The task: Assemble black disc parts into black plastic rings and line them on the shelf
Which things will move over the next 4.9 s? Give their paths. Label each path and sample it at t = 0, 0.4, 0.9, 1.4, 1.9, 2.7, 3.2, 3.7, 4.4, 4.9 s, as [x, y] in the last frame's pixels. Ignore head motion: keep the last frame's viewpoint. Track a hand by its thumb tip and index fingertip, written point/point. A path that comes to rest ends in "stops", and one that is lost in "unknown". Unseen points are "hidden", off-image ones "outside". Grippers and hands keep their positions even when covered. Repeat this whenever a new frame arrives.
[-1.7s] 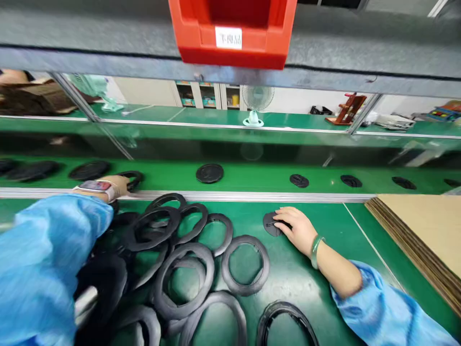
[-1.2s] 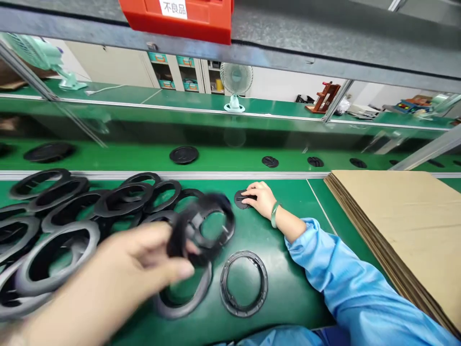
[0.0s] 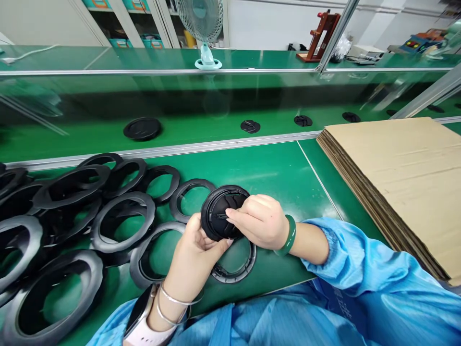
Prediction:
black plastic ring: [225, 213] [224, 214] [222, 216] [224, 217] [225, 223] [225, 228] [256, 172] [247, 163] [171, 128] [171, 128]
black plastic disc: [228, 214] [227, 215] [225, 217] [226, 217] [225, 223] [225, 230] [258, 171] [247, 161] [171, 127] [171, 127]
black plastic ring: [233, 257] [233, 257] [233, 257] [233, 257] [233, 257] [233, 257] [233, 257] [240, 252] [242, 240] [244, 232]
black plastic disc: [250, 126] [250, 126] [250, 126] [250, 126] [250, 126] [250, 126] [250, 126] [250, 126] [250, 126] [217, 125]
left hand: [234, 238]/[218, 218] [235, 238]/[218, 219] [231, 240]/[213, 220] [231, 241]/[212, 219] [236, 246]/[208, 213] [220, 232]/[211, 216] [191, 248]/[179, 226] [222, 247]/[228, 248] unknown
right hand: [236, 219]/[227, 216] [234, 218]/[228, 217] [233, 220]/[223, 214] [231, 222]/[219, 213] [233, 201]/[231, 198] [225, 240]/[227, 211] [257, 168]/[257, 162] [259, 156]/[254, 155] [205, 128]/[204, 121] [227, 128]/[227, 128]

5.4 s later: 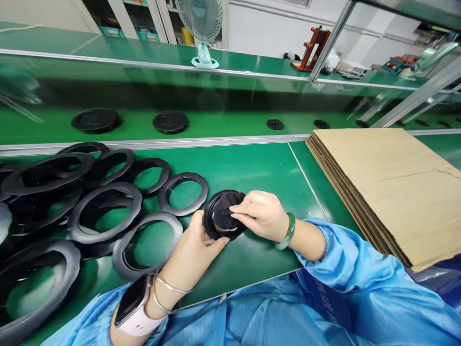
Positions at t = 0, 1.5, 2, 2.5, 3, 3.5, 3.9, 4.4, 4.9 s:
black plastic disc: [228, 212] [228, 215] [229, 216] [233, 217] [234, 218] [229, 221] [227, 223] [228, 225] [232, 224]
left hand: [230, 235]/[217, 215] [230, 237]/[216, 220] [232, 239]/[218, 222] [232, 241]/[219, 222] [234, 244]/[220, 226] [228, 230]/[220, 219] [217, 221]/[217, 217] [219, 213]/[217, 214] [224, 212]/[219, 216]
right hand: [234, 215]/[230, 214] [231, 218]/[226, 215] [233, 220]/[222, 205] [234, 221]/[225, 207] [236, 222]/[228, 208] [232, 225]/[222, 215] [235, 206]/[231, 196] [234, 213]/[232, 206] [235, 212]/[234, 202]

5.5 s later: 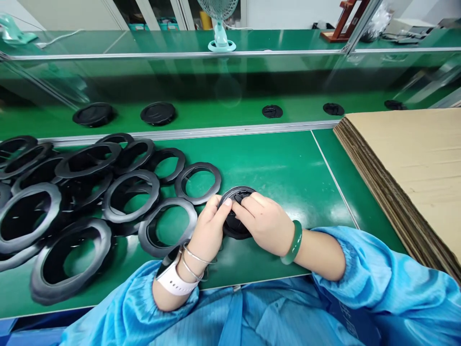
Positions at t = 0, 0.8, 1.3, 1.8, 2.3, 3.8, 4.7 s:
black plastic ring: [239, 212] [243, 209] [243, 212] [243, 217] [250, 172] [183, 110] [183, 110]
black plastic disc: [239, 214] [243, 210] [243, 214] [243, 218] [250, 168] [183, 108] [183, 108]
black plastic ring: [198, 183] [198, 183] [198, 183] [198, 183] [205, 183] [241, 203] [238, 200]
black plastic disc: [272, 111] [272, 111] [272, 111] [272, 111] [272, 111] [243, 153] [238, 195]
left hand: [230, 201]/[230, 208] [229, 200]/[233, 203] [245, 212]/[236, 201] [243, 214]/[237, 203] [207, 201]/[214, 193] [241, 224]/[236, 210] [243, 220]/[231, 198]
right hand: [238, 215]/[233, 206] [250, 193]/[248, 180] [247, 198]/[251, 194] [244, 218]/[245, 201] [270, 163]/[262, 161] [250, 153]/[251, 153] [244, 203]/[245, 205]

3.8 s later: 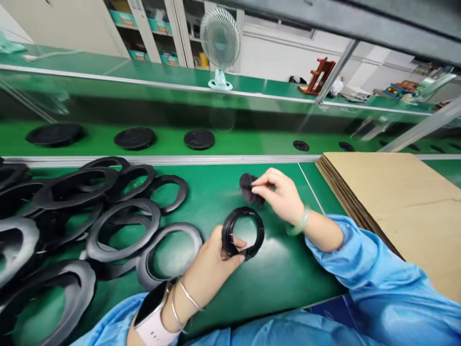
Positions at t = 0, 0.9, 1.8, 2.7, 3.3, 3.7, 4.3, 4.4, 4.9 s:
black plastic disc: [251, 189] [243, 231] stops
left hand: [243, 257]/[236, 241] [245, 252]/[231, 228] [243, 257]/[233, 231] [242, 256]/[235, 229] [243, 257]/[235, 229] stops
right hand: [253, 186]/[254, 186] [249, 234]/[247, 236] [248, 238]/[248, 240] [250, 238]/[251, 244] [249, 238]/[248, 240] [253, 236]/[239, 228] [255, 235]/[243, 236] stops

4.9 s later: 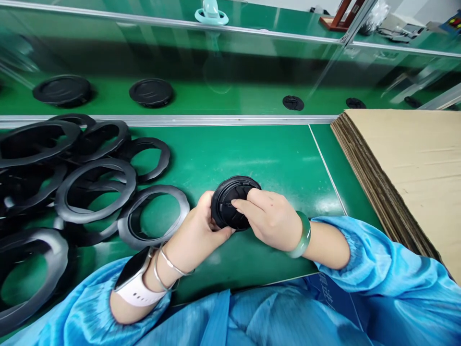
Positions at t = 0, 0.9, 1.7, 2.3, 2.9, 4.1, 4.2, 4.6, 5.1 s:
black plastic ring: [236, 203] [237, 203] [236, 212] [233, 205] [225, 108] [170, 79] stops
black plastic disc: [237, 204] [240, 204] [236, 214] [235, 205] [225, 106] [170, 78] stops
black plastic ring: [153, 217] [153, 217] [153, 217] [153, 217] [248, 238] [211, 195] stops
black plastic disc: [293, 103] [293, 103] [293, 103] [293, 103] [293, 103] [239, 136] [221, 176] [211, 193] [211, 193]
left hand: [234, 228]/[226, 203] [238, 228]/[225, 201] [232, 212]/[226, 198] [211, 242]/[196, 203] [229, 273]/[239, 252] [210, 220]/[206, 209] [212, 220]/[208, 204] [218, 217]/[205, 193] [217, 218]/[205, 195]
right hand: [244, 209]/[235, 206] [239, 207]/[232, 197] [238, 195]/[246, 192] [246, 194]/[242, 180] [233, 112]/[235, 102] [242, 135]/[241, 131] [226, 167]/[225, 166] [215, 196]/[216, 195] [216, 196]/[216, 196]

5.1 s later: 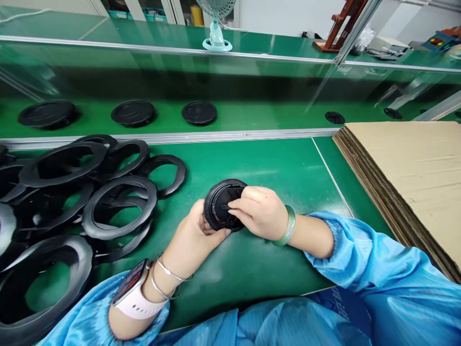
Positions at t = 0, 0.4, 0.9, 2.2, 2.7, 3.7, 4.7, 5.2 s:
black plastic ring: [227, 206] [226, 205] [226, 207] [228, 210] [229, 217] [239, 179] [240, 110] [240, 110]
black plastic disc: [229, 206] [229, 206] [229, 207] [228, 212] [230, 217] [239, 176] [240, 109] [240, 109]
black plastic ring: [120, 208] [120, 208] [120, 208] [120, 208] [120, 208] [139, 200] [244, 221] [230, 209]
black plastic disc: [334, 117] [334, 117] [334, 117] [334, 117] [334, 117] [334, 117] [314, 113] [271, 147]
left hand: [233, 230]/[219, 208] [233, 229]/[219, 207] [231, 230]/[217, 209] [225, 216]/[217, 203] [225, 219]/[219, 208] [138, 218]/[130, 223] [234, 230]/[235, 223] [229, 214]/[233, 217]
right hand: [232, 209]/[231, 208] [230, 209]/[229, 208] [232, 209]/[222, 201] [233, 196]/[239, 194] [226, 218]/[228, 200] [255, 169]/[245, 172] [310, 116]/[312, 117] [263, 145]/[265, 145]

